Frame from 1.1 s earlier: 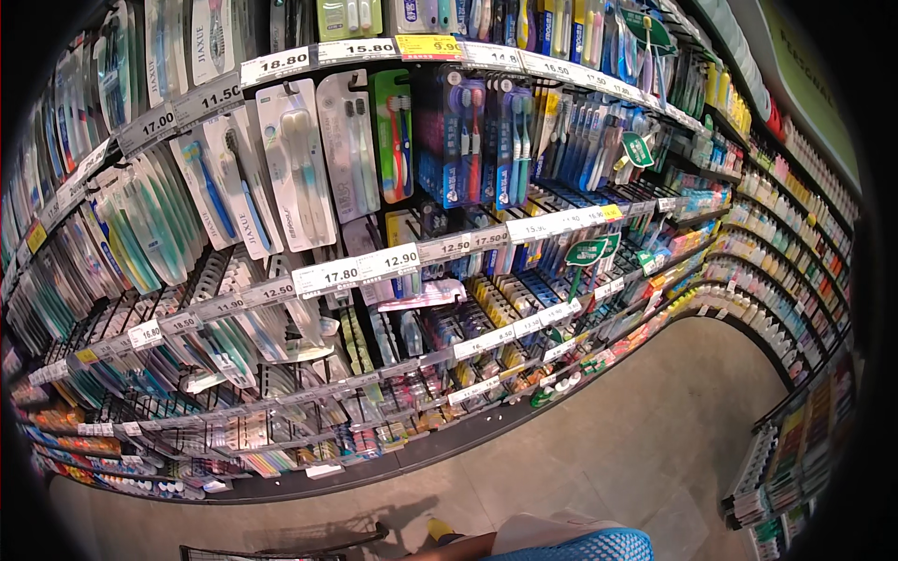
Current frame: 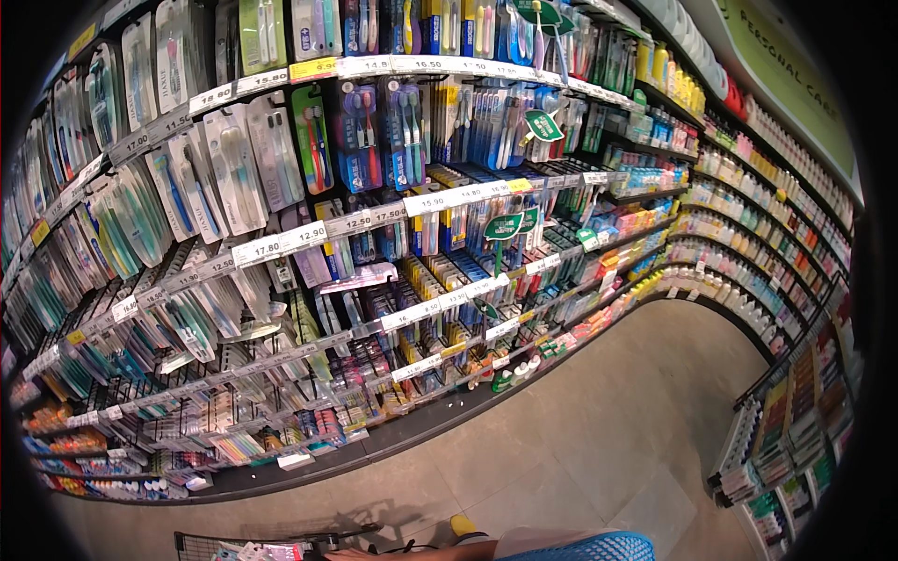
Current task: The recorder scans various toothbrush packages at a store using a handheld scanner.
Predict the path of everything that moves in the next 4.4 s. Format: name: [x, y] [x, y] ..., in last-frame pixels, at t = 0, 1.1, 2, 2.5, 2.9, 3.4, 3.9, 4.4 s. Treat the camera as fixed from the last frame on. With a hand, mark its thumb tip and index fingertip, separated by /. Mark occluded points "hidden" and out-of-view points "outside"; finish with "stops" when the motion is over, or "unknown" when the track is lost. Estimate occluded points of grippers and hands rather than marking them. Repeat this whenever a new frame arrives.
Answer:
white GANER twin toothbrush pack: hidden [293, 479] [306, 502] [319, 508] [331, 509] [321, 519] [301, 547] outside
black handheld barcode scanner: hidden [389, 544] [387, 548] [385, 543] [382, 539] [377, 535] [360, 534] [327, 543]
left hand: outside [333, 524]/[329, 515] [342, 541]/[343, 536] [343, 545]/[340, 539] [341, 545]/[351, 549] [345, 541]/[346, 543] outside outside
right hand: outside/[322, 560] [395, 552]/[384, 537] [404, 554]/[381, 538] [403, 546]/[378, 534] [395, 543]/[373, 532] [391, 546]/[371, 528] [375, 549]/[351, 529] [338, 553]/[319, 535]

